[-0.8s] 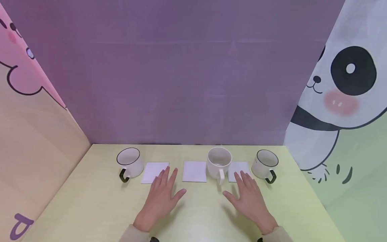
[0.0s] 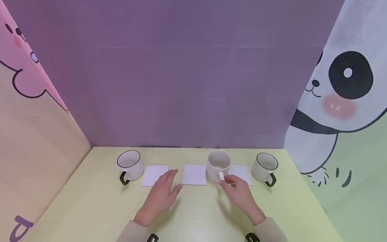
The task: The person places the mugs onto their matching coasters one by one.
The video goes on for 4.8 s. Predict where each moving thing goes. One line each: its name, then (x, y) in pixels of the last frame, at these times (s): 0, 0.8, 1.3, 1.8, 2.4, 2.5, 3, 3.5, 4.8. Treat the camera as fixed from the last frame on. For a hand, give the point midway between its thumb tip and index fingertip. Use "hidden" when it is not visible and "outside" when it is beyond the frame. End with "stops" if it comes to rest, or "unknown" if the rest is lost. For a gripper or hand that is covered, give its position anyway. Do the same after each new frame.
left hand: (174, 176) (177, 175) (180, 172) (182, 169) (183, 169) (183, 169) (182, 172) stops
right hand: (214, 179) (212, 176) (212, 176) (213, 176) (213, 176) (213, 176) (213, 176) (213, 176) (213, 170)

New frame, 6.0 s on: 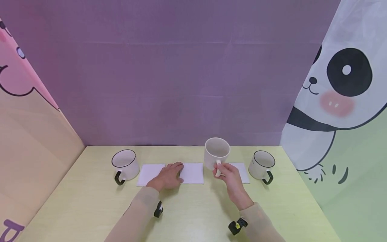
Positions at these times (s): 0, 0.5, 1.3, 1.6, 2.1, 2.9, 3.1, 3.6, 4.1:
large all-white mug: (216, 154) (212, 153) (203, 155) (200, 156) (196, 158) (192, 161) stops
right hand: (210, 165) (205, 164) (197, 165) (193, 165) (189, 167) (183, 171) (183, 172) (193, 174) (204, 173)

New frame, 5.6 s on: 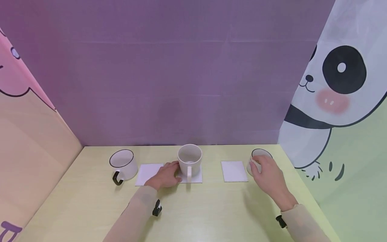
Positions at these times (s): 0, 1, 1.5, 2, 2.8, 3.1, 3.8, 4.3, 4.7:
right hand: (245, 160) (260, 170) (258, 172) stops

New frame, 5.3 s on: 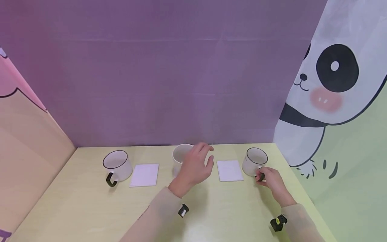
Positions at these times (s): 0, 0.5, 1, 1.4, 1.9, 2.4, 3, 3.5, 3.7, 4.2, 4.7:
white mug with black rim and handle: (255, 162) (254, 162) (255, 162) (255, 162) (255, 163) (254, 162) (254, 160) (256, 153) (256, 152) (250, 151) (243, 149)
left hand: (206, 153) (216, 160) (216, 166) (216, 168) stops
right hand: (251, 171) (251, 171) (251, 171) (251, 171) (251, 171) (251, 170) (251, 167) (252, 163) (252, 162) (246, 160) (239, 159)

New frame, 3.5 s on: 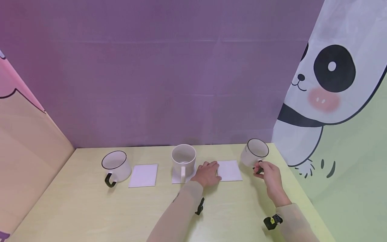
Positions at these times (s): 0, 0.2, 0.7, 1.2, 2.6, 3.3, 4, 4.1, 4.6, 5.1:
white mug with black rim and handle: (255, 153) (255, 152) (249, 151) (242, 149) (231, 157) (231, 161) stops
left hand: (214, 170) (214, 170) (214, 169) (214, 170) (214, 169) (214, 169) (213, 173) (212, 174) (211, 172) (203, 177)
right hand: (251, 163) (251, 162) (245, 160) (238, 159) (228, 164) (227, 169) stops

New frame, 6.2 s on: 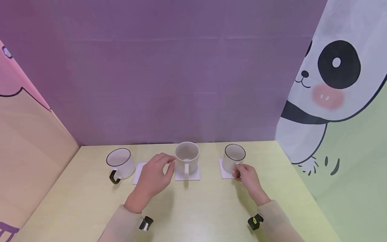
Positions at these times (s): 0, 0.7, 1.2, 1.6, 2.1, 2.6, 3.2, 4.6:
left hand: (170, 162) (135, 156) (114, 162) (109, 168) (112, 173) stops
right hand: (230, 168) (230, 168) (230, 168) (230, 167) (230, 168) (230, 167) (232, 165) (193, 155)

